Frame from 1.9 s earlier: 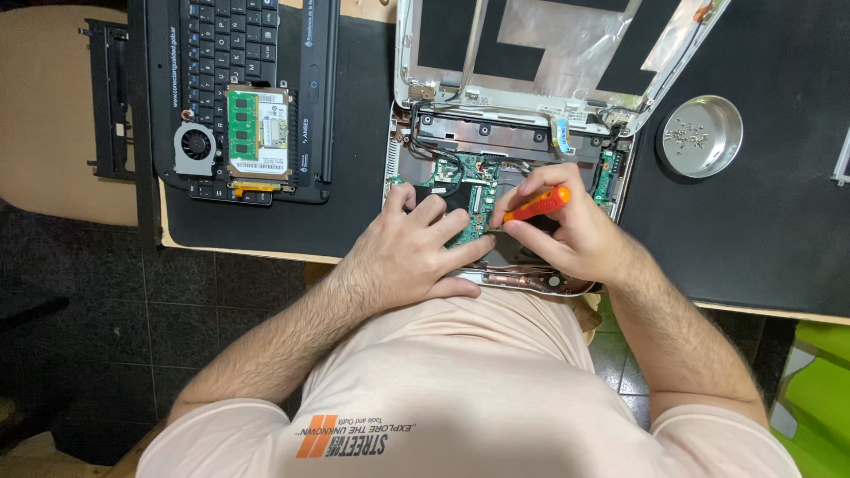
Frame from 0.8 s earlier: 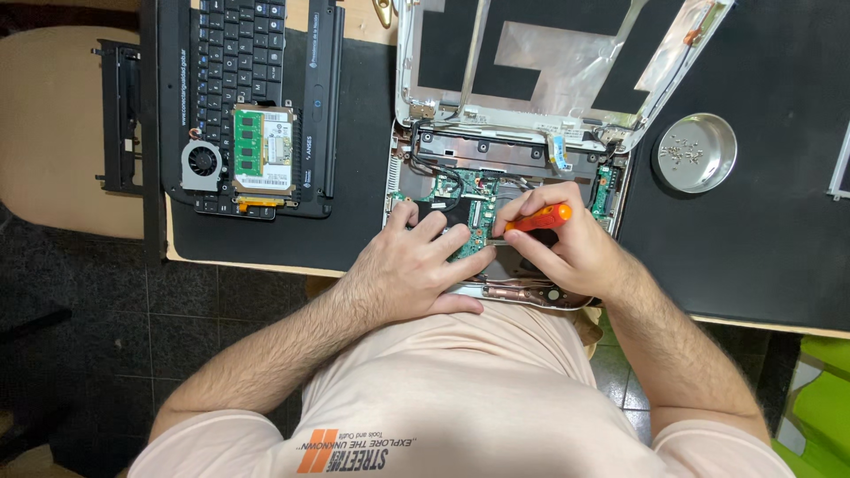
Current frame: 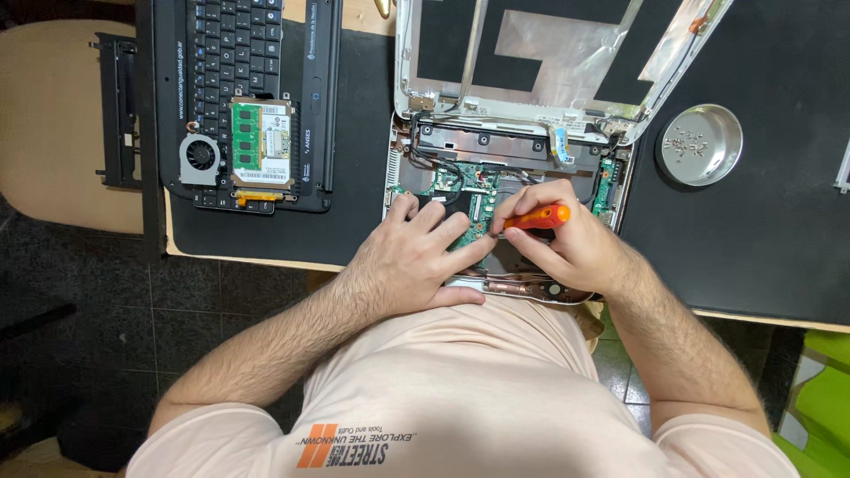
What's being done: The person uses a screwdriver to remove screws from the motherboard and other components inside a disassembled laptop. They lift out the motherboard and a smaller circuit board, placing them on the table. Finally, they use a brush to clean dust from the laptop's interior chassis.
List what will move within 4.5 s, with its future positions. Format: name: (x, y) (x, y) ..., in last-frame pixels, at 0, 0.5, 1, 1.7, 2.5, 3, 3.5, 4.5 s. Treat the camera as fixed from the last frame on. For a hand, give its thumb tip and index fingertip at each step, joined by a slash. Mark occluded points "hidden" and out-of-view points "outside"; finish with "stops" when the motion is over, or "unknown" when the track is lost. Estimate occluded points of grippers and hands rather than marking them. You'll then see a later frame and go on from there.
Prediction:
orange-handled screwdriver: (535, 219) (536, 223) (543, 221) (548, 223) (519, 251) (544, 253) (646, 247) outside
white flat ribbon cable: hidden hidden hidden hidden (489, 238) (502, 238) (528, 239) (528, 239)
left hand: (491, 305)/(488, 241) (491, 304)/(489, 242) (487, 302)/(482, 252) (487, 301)/(485, 249) (482, 292)/(475, 250) (483, 288)/(473, 250) (510, 252)/(500, 234) (507, 244)/(495, 229)
right hand: (507, 230)/(518, 213) (507, 233)/(516, 217) (510, 234)/(531, 215) (512, 237)/(533, 219) (496, 239)/(512, 238) (510, 241)/(537, 247) (602, 225)/(625, 248) outside

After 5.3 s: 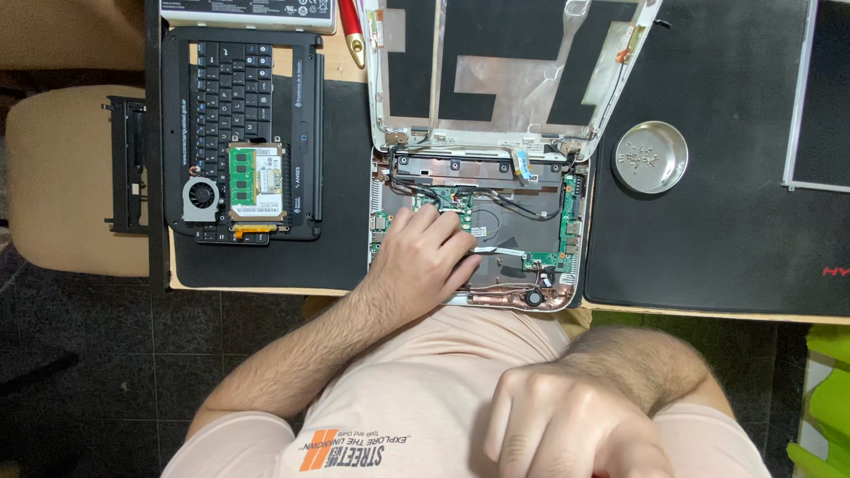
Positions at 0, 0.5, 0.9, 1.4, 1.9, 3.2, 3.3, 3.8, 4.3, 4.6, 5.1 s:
orange-handled screwdriver: hidden hidden (643, 292) (627, 230) (616, 231) (561, 271) (563, 270) (666, 230) (743, 150) (734, 146) (719, 151)
white flat ribbon cable: (502, 251) (502, 251) (502, 251) (502, 251) hidden hidden hidden (614, 205) (673, 125) (669, 122) (644, 113)
left hand: (481, 256)/(465, 248) (479, 256)/(463, 249) (476, 254)/(463, 249) (477, 252)/(467, 250) (514, 255)/(505, 250) (545, 273)/(522, 265) (545, 272)/(523, 264) (490, 281)/(493, 271) (411, 234)/(401, 243) (418, 234)/(409, 242) (427, 234)/(395, 257)
right hand: outside/(585, 451) outside/(579, 445) (604, 319)/(597, 309) (611, 234)/(599, 232) (592, 236)/(591, 228) (543, 271)/(537, 264) (546, 272)/(537, 266) (632, 223)/(631, 220) (711, 147)/(711, 151) (701, 143)/(703, 149) (700, 149)/(696, 142)

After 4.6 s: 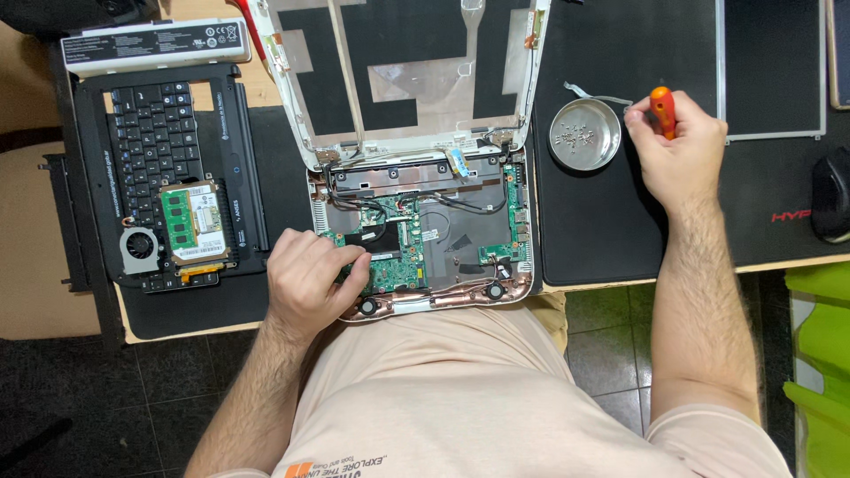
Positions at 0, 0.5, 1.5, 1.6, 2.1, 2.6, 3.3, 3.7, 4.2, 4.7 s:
orange-handled screwdriver: (663, 112) (651, 118) (648, 178) (583, 208) (561, 199) (563, 200) (601, 217) (584, 252) (568, 265) (540, 268)
white flat ribbon cable: (598, 97) (573, 92) stops
left hand: (366, 248)/(358, 257) (375, 247)/(347, 275) (344, 230)/(329, 229) (359, 242)/(349, 249) outside outside (350, 273)/(328, 302) (409, 272)/(398, 275) (487, 261)/(490, 250) (479, 263)/(474, 258)
right hand: (633, 113)/(635, 118) (632, 119)/(628, 113) (626, 187)/(643, 172) (569, 210)/(575, 201) (560, 199)/(559, 188) (563, 202)/(561, 191) (578, 218)/(558, 221) (547, 245)/(544, 242) (545, 269)/(562, 266) (523, 262)/(518, 259)

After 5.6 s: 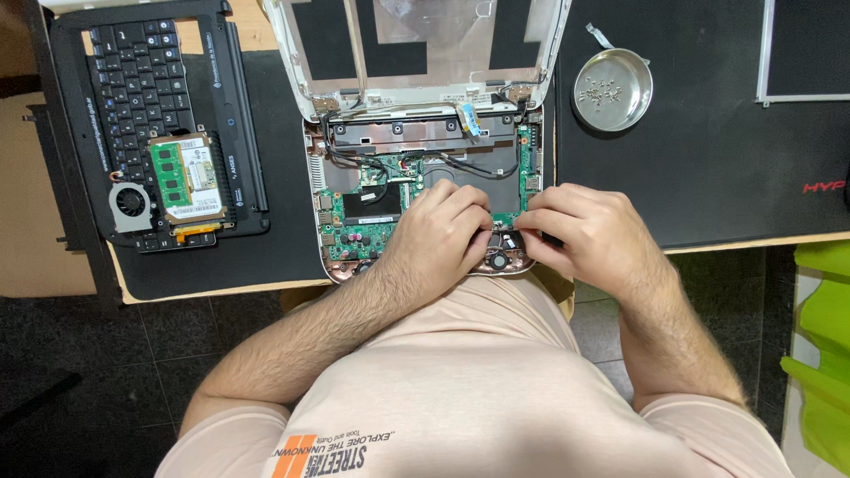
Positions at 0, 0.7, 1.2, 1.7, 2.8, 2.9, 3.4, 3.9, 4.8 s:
left hand: (489, 228)/(484, 227) (488, 228)/(483, 230) (488, 229)/(483, 231) (489, 228)/(484, 230) (478, 232)/(471, 231) (478, 231)/(473, 230) (480, 233)/(483, 217) (497, 219)/(489, 220) (507, 218)/(494, 217)

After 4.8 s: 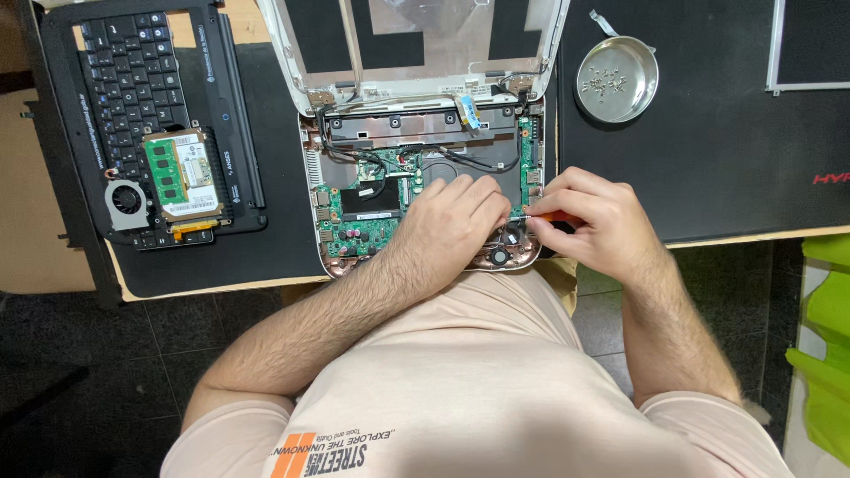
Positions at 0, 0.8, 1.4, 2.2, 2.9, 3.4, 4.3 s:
orange-handled screwdriver: (552, 216) (554, 218) (562, 218) (565, 225) (576, 222) (479, 255) (436, 244)
left hand: (507, 213)/(494, 212) (477, 221)/(470, 221) (500, 221)/(490, 220) (506, 223)/(499, 222) (496, 222)/(500, 216) (395, 244)/(396, 245) (402, 251)/(396, 248)
right hand: (532, 216)/(530, 215) (532, 215)/(529, 213) (545, 218)/(540, 213) (549, 222)/(550, 223) (554, 221)/(550, 218) (453, 250)/(452, 248) (430, 241)/(430, 241)

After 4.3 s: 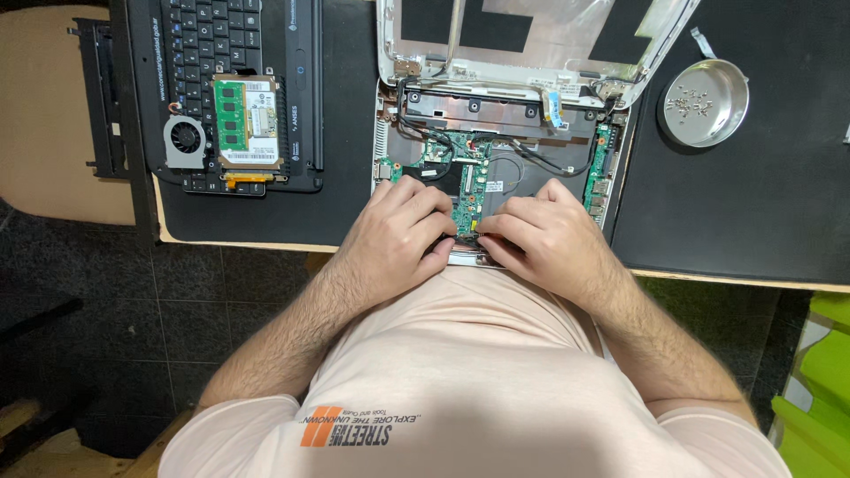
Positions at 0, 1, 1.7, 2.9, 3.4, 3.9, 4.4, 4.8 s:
orange-handled screwdriver: (489, 236) (488, 239) (542, 222) (601, 228) (531, 199) (591, 199) (636, 197) (635, 182)
thin black connector cable: (465, 240) (466, 242) (477, 245) (483, 240) (407, 210) (281, 109) (287, 126) (287, 126)
left hand: (454, 237)/(448, 233) (458, 235)/(450, 232) (457, 235)/(456, 229) (427, 241)/(423, 231) (363, 224)/(355, 218) (289, 169)/(285, 175) (291, 176)/(285, 176) (387, 202)/(390, 197)
right hand: (483, 231)/(483, 231) (485, 233)/(494, 237) (523, 223)/(523, 214) (556, 202)/(562, 202) (474, 193)/(485, 147) (549, 173)/(548, 166) (614, 164)/(614, 161) (629, 182)/(648, 170)

